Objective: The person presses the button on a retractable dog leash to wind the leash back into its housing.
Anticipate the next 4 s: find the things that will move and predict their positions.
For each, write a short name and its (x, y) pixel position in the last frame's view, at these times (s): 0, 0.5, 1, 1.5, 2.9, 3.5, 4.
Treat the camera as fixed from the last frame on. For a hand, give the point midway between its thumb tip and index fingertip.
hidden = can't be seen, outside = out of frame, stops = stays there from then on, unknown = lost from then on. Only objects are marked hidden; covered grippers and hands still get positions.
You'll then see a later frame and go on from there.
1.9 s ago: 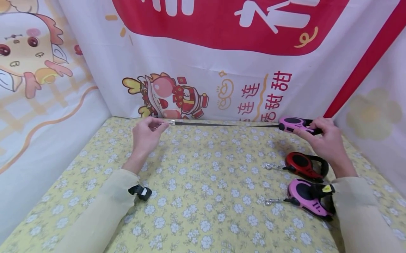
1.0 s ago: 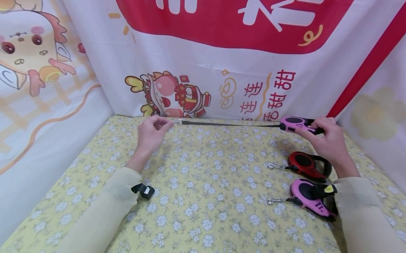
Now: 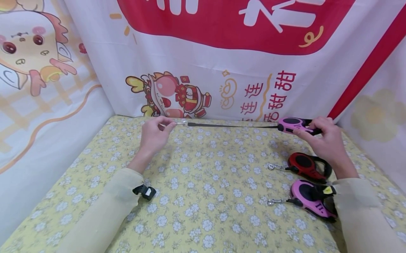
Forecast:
pink and black retractable dog leash: (298, 126) (296, 126) (295, 127) (294, 127) (289, 127) (288, 126) (285, 126)
left hand: (172, 123) (172, 124) (173, 125) (175, 126) (178, 126) (179, 127) (182, 127)
right hand: (298, 133) (298, 134) (297, 134) (296, 135) (291, 134) (290, 134) (287, 135)

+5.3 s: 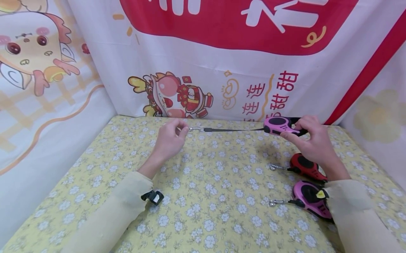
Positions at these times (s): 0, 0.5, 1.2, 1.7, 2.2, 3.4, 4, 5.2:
pink and black retractable dog leash: (284, 126) (282, 126) (281, 126) (278, 126) (275, 126) (267, 128) (260, 129) (253, 128)
left hand: (185, 128) (186, 128) (187, 129) (188, 128) (190, 128) (199, 133) (202, 136) (206, 138)
right hand: (286, 135) (284, 135) (283, 135) (281, 136) (279, 136) (271, 138) (265, 140) (257, 140)

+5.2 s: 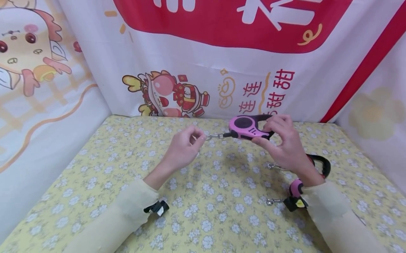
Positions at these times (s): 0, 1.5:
pink and black retractable dog leash: (250, 127) (300, 132)
left hand: (203, 138) (267, 137)
right hand: (254, 139) (299, 138)

